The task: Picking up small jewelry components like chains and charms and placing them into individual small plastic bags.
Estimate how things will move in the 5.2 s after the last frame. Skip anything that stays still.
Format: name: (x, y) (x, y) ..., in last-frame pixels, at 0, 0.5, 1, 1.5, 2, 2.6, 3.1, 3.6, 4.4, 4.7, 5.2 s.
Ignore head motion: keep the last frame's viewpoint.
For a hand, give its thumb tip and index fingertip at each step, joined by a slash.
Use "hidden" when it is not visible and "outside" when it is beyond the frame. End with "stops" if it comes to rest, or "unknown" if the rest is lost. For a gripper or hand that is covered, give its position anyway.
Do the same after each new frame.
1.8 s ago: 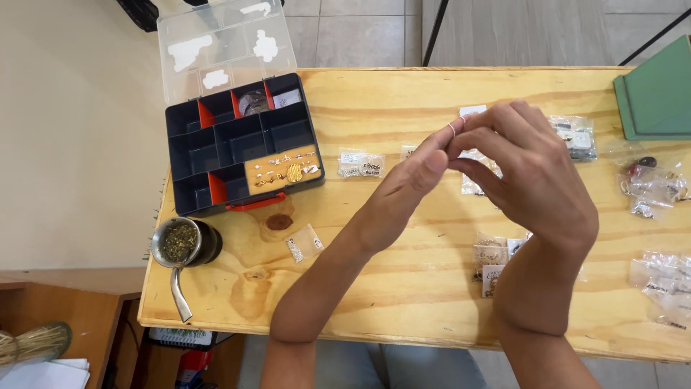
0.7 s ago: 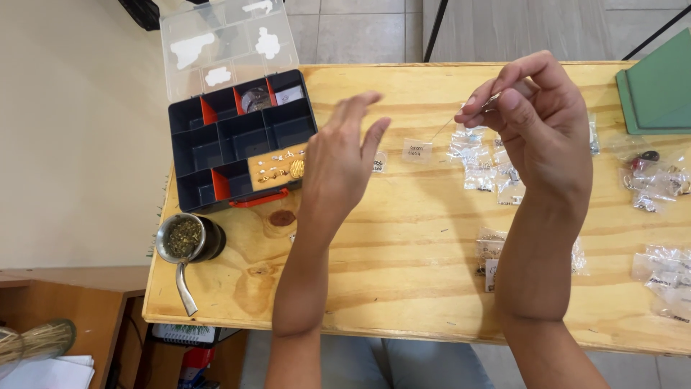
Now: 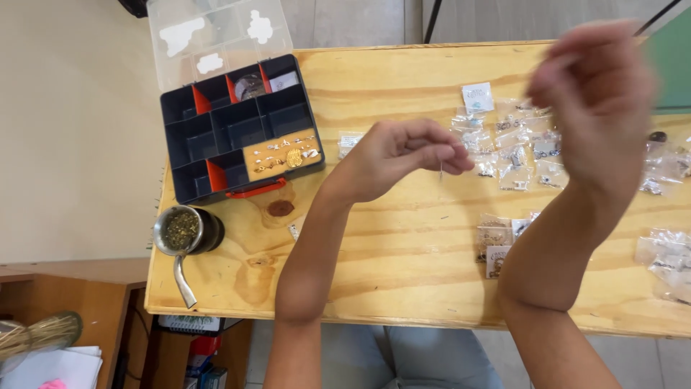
thin silver chain: (459, 135) (403, 121) (396, 108) (433, 126) (426, 128) (425, 125) (408, 123) (414, 126) (426, 129) (428, 129) (423, 134)
left hand: (448, 153)/(459, 153) (379, 104)/(425, 71) (391, 129)/(407, 56) (415, 119)/(420, 103) (418, 119)/(412, 120) (413, 119)/(413, 123) (392, 120)/(396, 123) (401, 126)/(402, 130) (416, 130)/(418, 128) (419, 130)/(420, 128) (427, 136)/(415, 128)
right hand: (539, 71)/(560, 61) (427, 167)/(426, 146) (411, 137)/(417, 135) (436, 129)/(441, 127) (433, 126)/(444, 104) (432, 113)/(439, 123) (449, 115)/(455, 113) (447, 118)/(445, 121) (423, 129)/(441, 125) (423, 128)/(439, 129) (426, 128)/(446, 122)

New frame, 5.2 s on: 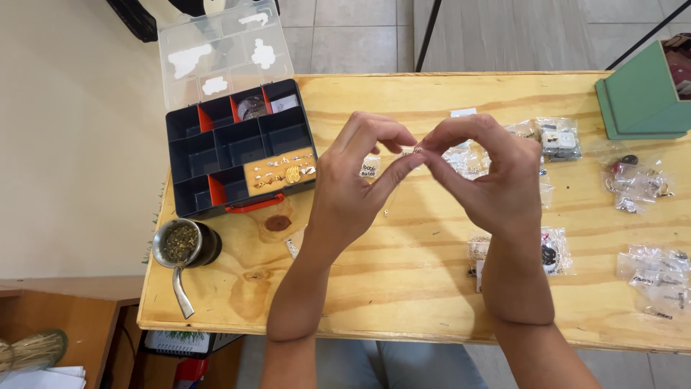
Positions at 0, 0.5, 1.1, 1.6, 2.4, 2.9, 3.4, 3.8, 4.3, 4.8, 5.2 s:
thin silver chain: (417, 151) (413, 152) (408, 149) (403, 154) (408, 154) (400, 146) (401, 159) (389, 146) (399, 149) (370, 149) (369, 147)
left hand: (420, 152)/(409, 146) (425, 149)/(416, 144) (417, 145)/(411, 149) (412, 152)/(408, 154) (415, 147)/(409, 147) (408, 145)/(406, 145) (415, 156)/(411, 154) (396, 137)/(401, 138) (413, 138)/(413, 152) (363, 113)/(375, 139) (388, 141)/(388, 151)
right hand: (420, 146)/(438, 141) (431, 142)/(455, 137) (423, 130)/(436, 138) (424, 139)/(431, 145) (433, 136)/(437, 134) (430, 141)/(429, 136) (426, 145)/(428, 144) (425, 141)/(424, 141) (430, 139)/(432, 139) stops

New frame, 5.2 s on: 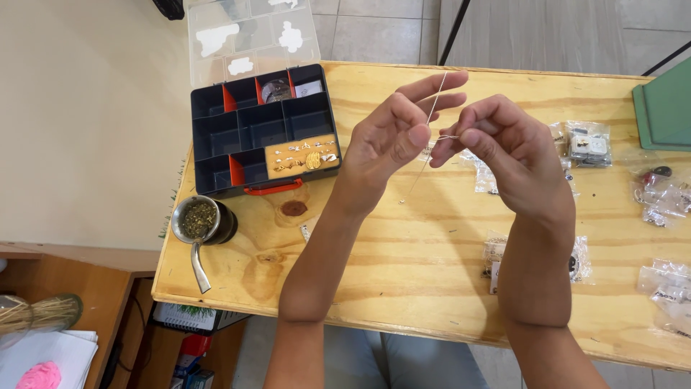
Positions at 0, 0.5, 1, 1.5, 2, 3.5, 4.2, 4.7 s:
thin silver chain: (433, 124) (433, 113) (359, 138) (404, 195) (409, 199) stops
small clear labelled plastic bag: (430, 153) (430, 153) (430, 153) (430, 150) (430, 148) (462, 122) (470, 151) (445, 180)
left hand: (425, 129)/(423, 140) (445, 136)/(451, 136) (347, 112)/(348, 117) (397, 198)/(389, 192) (422, 154)/(410, 126) (454, 137)/(464, 133) (457, 142)/(465, 142) (430, 142)/(465, 146)
right hand: (466, 132)/(460, 132) (448, 164)/(419, 122) (465, 147)/(471, 146) (413, 181)/(408, 185) (431, 149)/(436, 136) (442, 150)/(463, 126) (464, 111)/(466, 107) (482, 118)/(481, 113)

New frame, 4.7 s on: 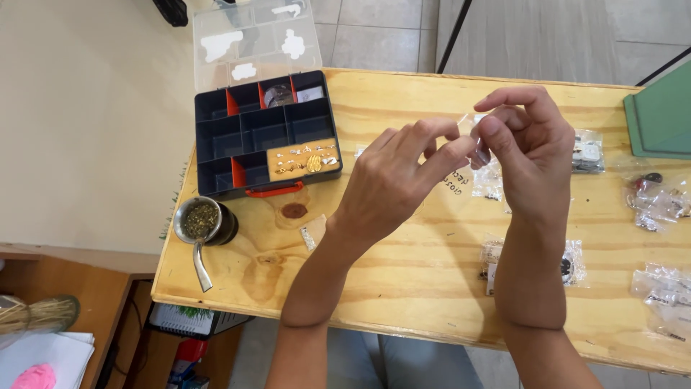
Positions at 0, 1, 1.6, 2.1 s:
thin silver chain: (415, 194) (415, 194) (404, 204) hidden
small clear labelled plastic bag: (458, 160) (430, 133) (390, 139) (362, 139)
left hand: (436, 138)/(469, 141) (416, 124)/(431, 116) (382, 117)/(374, 121) (363, 142)/(352, 139)
right hand: (486, 115)/(484, 111) (421, 140)/(438, 132) (411, 204)/(413, 197) (459, 157)/(452, 159)

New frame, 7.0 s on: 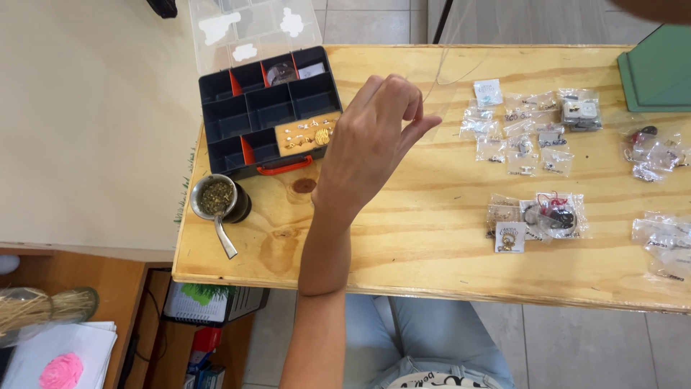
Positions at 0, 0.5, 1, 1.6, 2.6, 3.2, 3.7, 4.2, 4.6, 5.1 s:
thin silver chain: hidden hidden (430, 71) (422, 120) hidden (409, 113) (410, 99) (409, 103) (409, 106) (430, 120)
small clear labelled plastic bag: (430, 117) (432, 111) (434, 109) (431, 112) (430, 133) (403, 121) (418, 109) (439, 117) (433, 117) (440, 116)
left hand: (441, 114)/(409, 114) (439, 115)/(407, 118) (439, 112)/(410, 117) (436, 114)/(409, 119) (440, 124)/(412, 126) (409, 111)/(407, 95) (420, 99)/(426, 69) (431, 108)/(433, 107) (429, 105)/(420, 92) (420, 106)/(422, 112)

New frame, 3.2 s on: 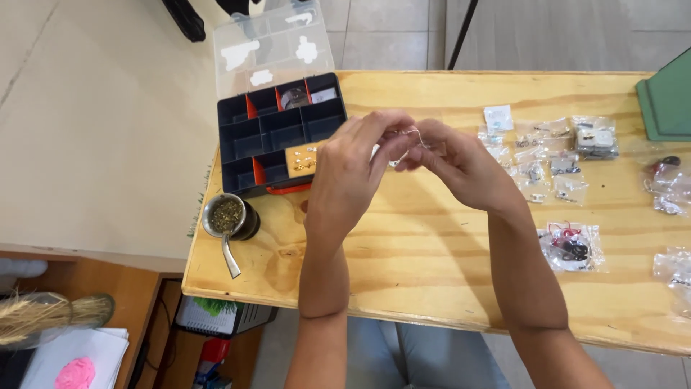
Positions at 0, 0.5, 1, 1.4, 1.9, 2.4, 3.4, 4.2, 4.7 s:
thin silver chain: (413, 138) (415, 125) (414, 128) (413, 131) (434, 146) hidden hidden hidden hidden
small clear labelled plastic bag: (406, 147) (421, 137) (440, 145) (435, 144) (441, 144) (461, 164) (455, 112) (395, 156) (389, 159)
left hand: (413, 137)/(410, 123) (424, 126)/(430, 98) (433, 135)/(436, 134) (432, 132)/(424, 120) (423, 133)/(425, 139) (432, 159)/(441, 166) (441, 128)/(442, 108) (229, 296)/(266, 273) unknown
right hand: (409, 152)/(395, 139) (416, 149)/(407, 131) (414, 162)/(404, 123) (419, 164)/(401, 140) (420, 176)/(403, 131) (491, 117)/(422, 175) (462, 130)/(487, 96) (405, 152)/(408, 150) (344, 236)/(332, 205)

